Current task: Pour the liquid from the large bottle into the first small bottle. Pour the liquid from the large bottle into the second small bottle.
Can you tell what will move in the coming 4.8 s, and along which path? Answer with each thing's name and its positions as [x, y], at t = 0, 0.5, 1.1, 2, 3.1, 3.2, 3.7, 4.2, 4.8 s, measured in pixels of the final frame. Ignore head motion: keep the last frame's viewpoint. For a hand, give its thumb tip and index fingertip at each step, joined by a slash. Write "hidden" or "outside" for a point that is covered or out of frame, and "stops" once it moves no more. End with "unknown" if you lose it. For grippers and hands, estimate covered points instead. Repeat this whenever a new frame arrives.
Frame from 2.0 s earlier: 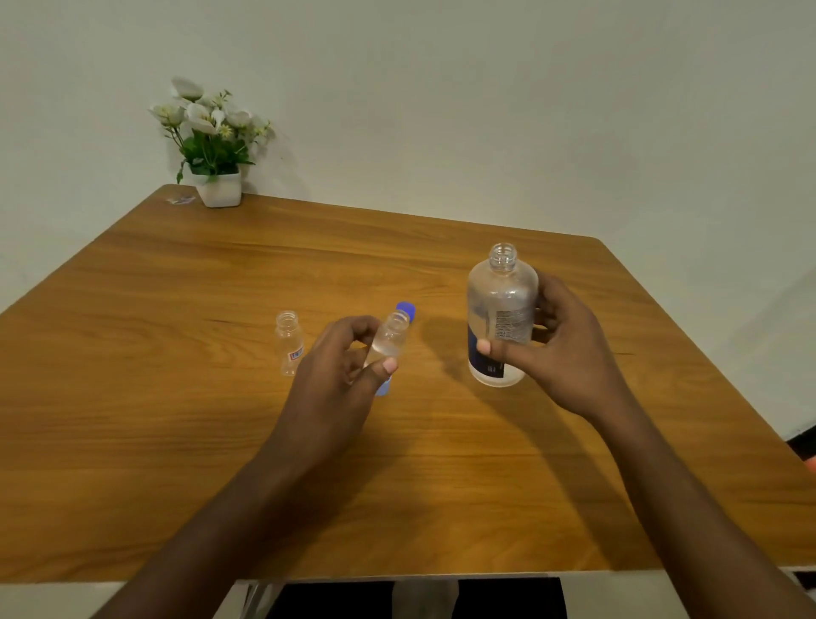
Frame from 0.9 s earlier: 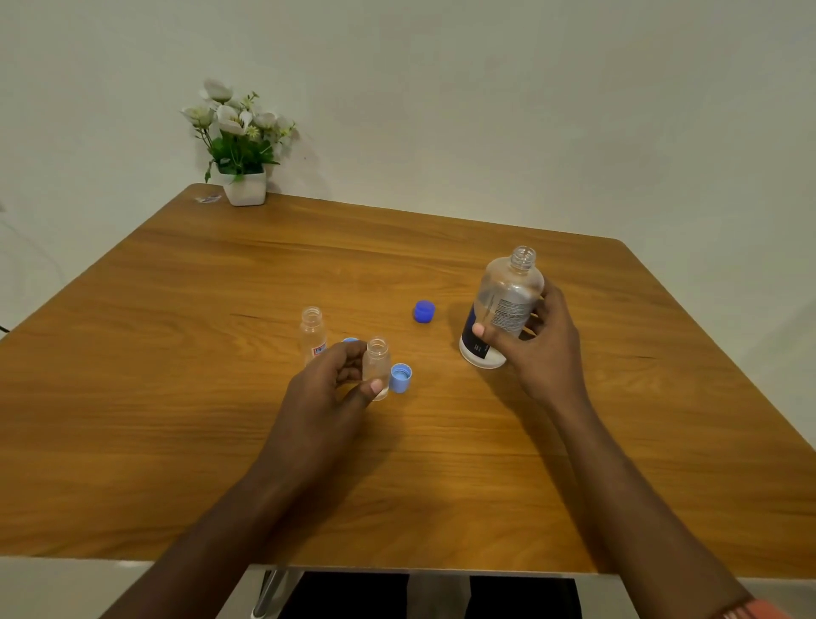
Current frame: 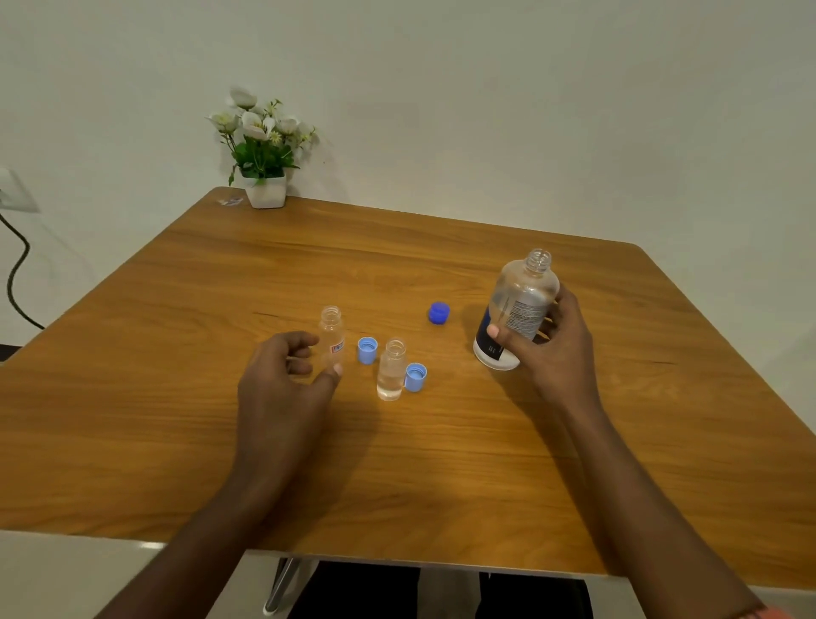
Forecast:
large clear bottle with dark label: [518, 311] [521, 316] [577, 361] [595, 395] [597, 392] [597, 392] [599, 389] stops
small clear bottle with sticker: [331, 337] [327, 336] [461, 368] [495, 396] [490, 400] stops
left hand: [339, 364]/[317, 335] [338, 344]/[320, 322] [470, 387]/[465, 353] [501, 411]/[505, 370] stops
right hand: [491, 327]/[540, 273] [494, 330]/[541, 276] [548, 390]/[593, 311] [588, 450]/[586, 341] [611, 449]/[584, 336] [610, 447]/[583, 334] [613, 445]/[582, 334] stops

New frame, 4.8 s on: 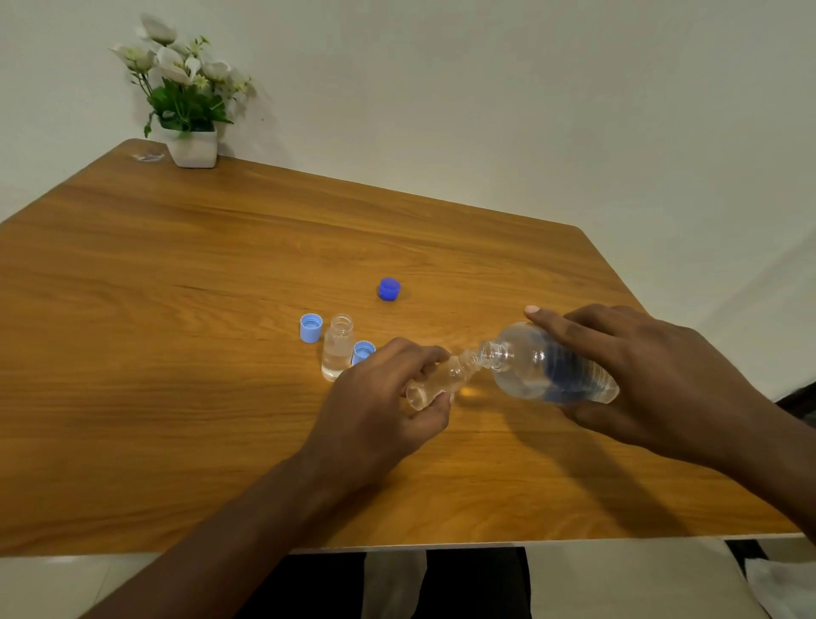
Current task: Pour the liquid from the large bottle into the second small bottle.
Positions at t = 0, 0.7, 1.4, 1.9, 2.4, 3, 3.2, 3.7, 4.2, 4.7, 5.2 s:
right hand: [563, 419]/[533, 306] [564, 418]/[533, 305] [565, 418]/[532, 305] [565, 417]/[532, 308] [567, 419]/[532, 308] [566, 420]/[531, 309] [565, 420]/[530, 308] [566, 420]/[529, 309] [564, 422]/[528, 309] [561, 425]/[529, 312] [544, 422]/[525, 308]

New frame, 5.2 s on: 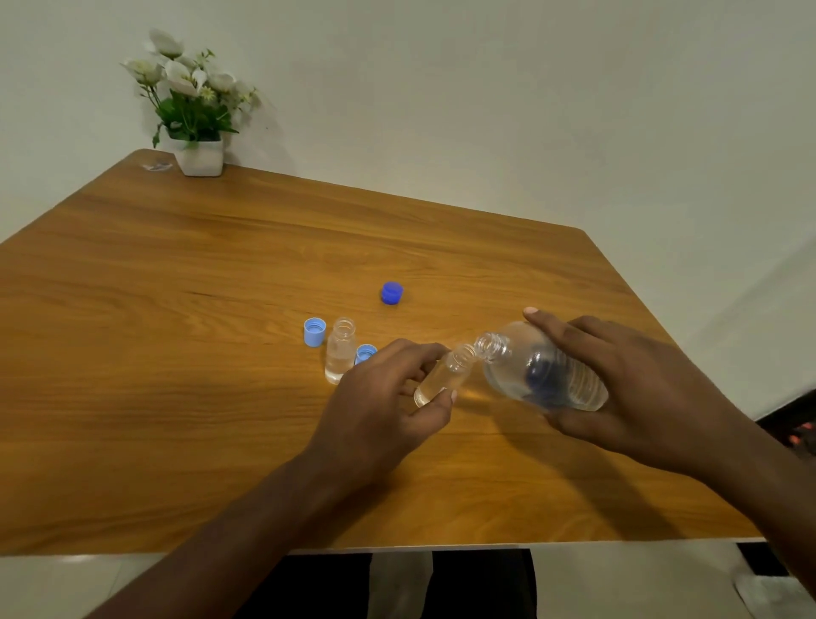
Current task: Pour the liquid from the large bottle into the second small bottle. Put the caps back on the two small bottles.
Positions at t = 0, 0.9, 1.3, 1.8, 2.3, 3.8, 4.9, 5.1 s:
large clear bottle with dark label: [541, 368] [515, 329] [500, 324] [497, 313] stops
small clear bottle with sticker: [446, 375] [436, 374] [423, 375] [421, 371] [423, 370] [422, 372] [447, 394] [456, 400]
light blue cap: [315, 332] [315, 332] [315, 332] [315, 332] [315, 332] [285, 340] [421, 357] [432, 362]
left hand: [454, 394]/[457, 352] [444, 391]/[438, 351] [434, 391]/[426, 351] [432, 386]/[423, 345] [431, 388]/[415, 345] [294, 349]/[293, 318] [415, 364]/[431, 332] [424, 367]/[442, 330]
right hand: [544, 424]/[525, 311] [481, 354]/[540, 283] [469, 341]/[531, 280] [466, 329]/[528, 270] [533, 352]/[561, 330] [399, 386]/[430, 348] [431, 414]/[443, 368] [438, 417]/[453, 369]

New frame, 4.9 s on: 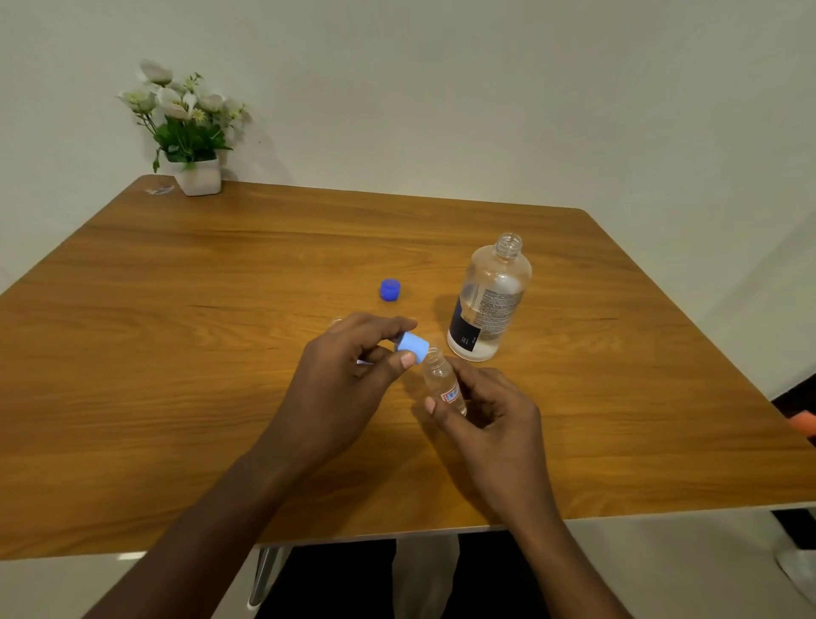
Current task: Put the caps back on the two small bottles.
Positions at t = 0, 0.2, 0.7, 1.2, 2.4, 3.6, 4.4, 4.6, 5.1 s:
small clear bottle with sticker: [444, 382] [452, 387] [458, 384] [457, 380] [460, 386] [458, 389] [413, 408] [372, 401] [278, 372]
light blue cap: [413, 347] [424, 351] [442, 349] [446, 342] [450, 342] [453, 348] [419, 372] [379, 372] [277, 342]
left hand: [408, 355]/[421, 322] [418, 357]/[432, 320] [436, 353]/[448, 322] [457, 351]/[460, 325] [459, 349]/[447, 318] [472, 365]/[458, 331] [422, 397]/[416, 337] [358, 412]/[357, 370] [265, 380]/[269, 349]
right hand: [430, 403]/[438, 357] [437, 405]/[447, 357] [443, 405]/[467, 359] [445, 402]/[459, 371] [449, 400]/[460, 368] [447, 407]/[457, 363] [409, 425]/[413, 379] [366, 421]/[374, 380] [276, 382]/[281, 358]

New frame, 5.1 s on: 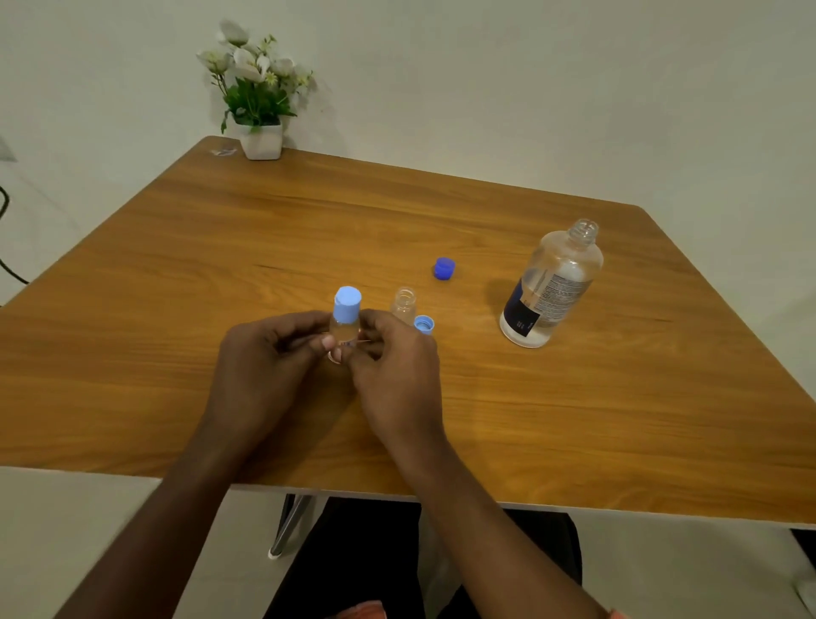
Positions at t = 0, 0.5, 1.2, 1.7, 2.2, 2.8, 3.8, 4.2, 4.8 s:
small clear bottle: [403, 306] [403, 306] [400, 321] [422, 326] [435, 335] [435, 341] stops
light blue cap: [347, 305] [332, 297] stops
light blue cap: [423, 325] [423, 325] [423, 327] [474, 315] [477, 304] [460, 310] stops
left hand: [331, 340]/[338, 311] [327, 362]/[322, 334] [411, 337]/[384, 290] [434, 338]/[431, 311] [441, 349]/[443, 308] [446, 352]/[447, 314] [445, 354]/[448, 317] [445, 355]/[447, 317] [453, 355]/[451, 337]
right hand: [340, 344]/[346, 322] [381, 368]/[393, 341] [410, 330]/[420, 311] [467, 325]/[472, 280] [481, 316]/[468, 282] [452, 300]/[469, 324] [464, 325]/[480, 313] [456, 327]/[464, 309] [453, 313]/[452, 310]

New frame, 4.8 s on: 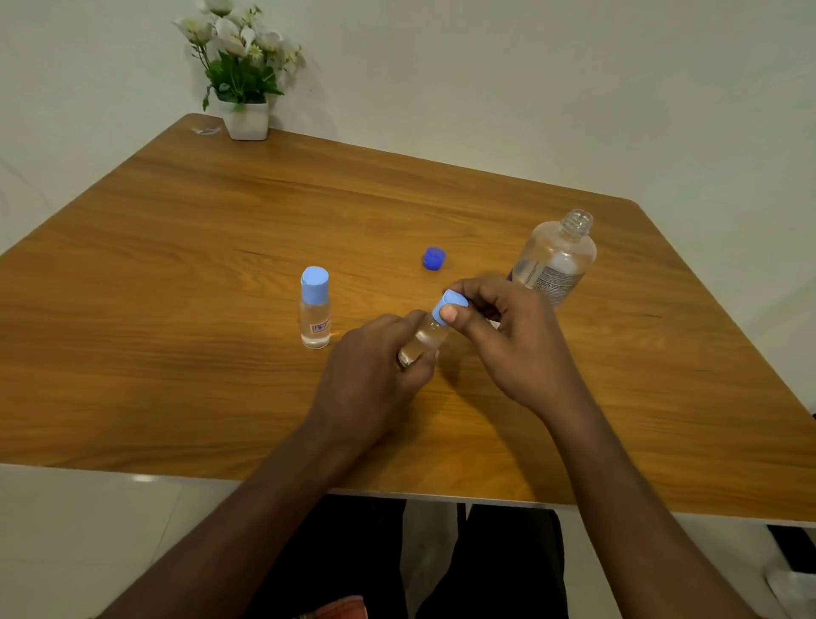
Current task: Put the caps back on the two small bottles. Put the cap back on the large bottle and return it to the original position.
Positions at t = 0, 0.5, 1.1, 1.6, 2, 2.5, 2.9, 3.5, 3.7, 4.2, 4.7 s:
large clear bottle with dark label: [549, 265] [549, 265] [549, 265] [586, 270] [592, 262] [629, 276] [648, 276] [659, 282] [657, 282] [645, 283] [644, 284]
small clear bottle: [423, 338] [391, 331] [366, 316] [366, 316] [366, 316] [366, 316] [366, 316] [366, 316] [366, 316] [366, 316] hidden
light blue cap: [450, 306] [400, 297] [369, 289] stops
dark blue cap: [433, 258] [433, 258] [433, 258] [433, 258] [442, 257] [554, 221] [583, 226] [599, 232] [601, 229] [599, 229] [593, 234]
left hand: [441, 348]/[439, 329] [399, 356]/[382, 293] [419, 388]/[423, 344] [455, 274]/[433, 236] [450, 257]/[430, 242] [574, 234]/[557, 176] [596, 237]/[617, 195] [627, 248]/[629, 219] [624, 248]/[619, 218] [610, 239]/[600, 223] [590, 239]/[608, 215]
right hand: [442, 305]/[441, 301] [390, 334]/[391, 310] [434, 329]/[445, 308] [503, 312]/[560, 265] [503, 309]/[558, 267] [513, 329]/[563, 282] stops

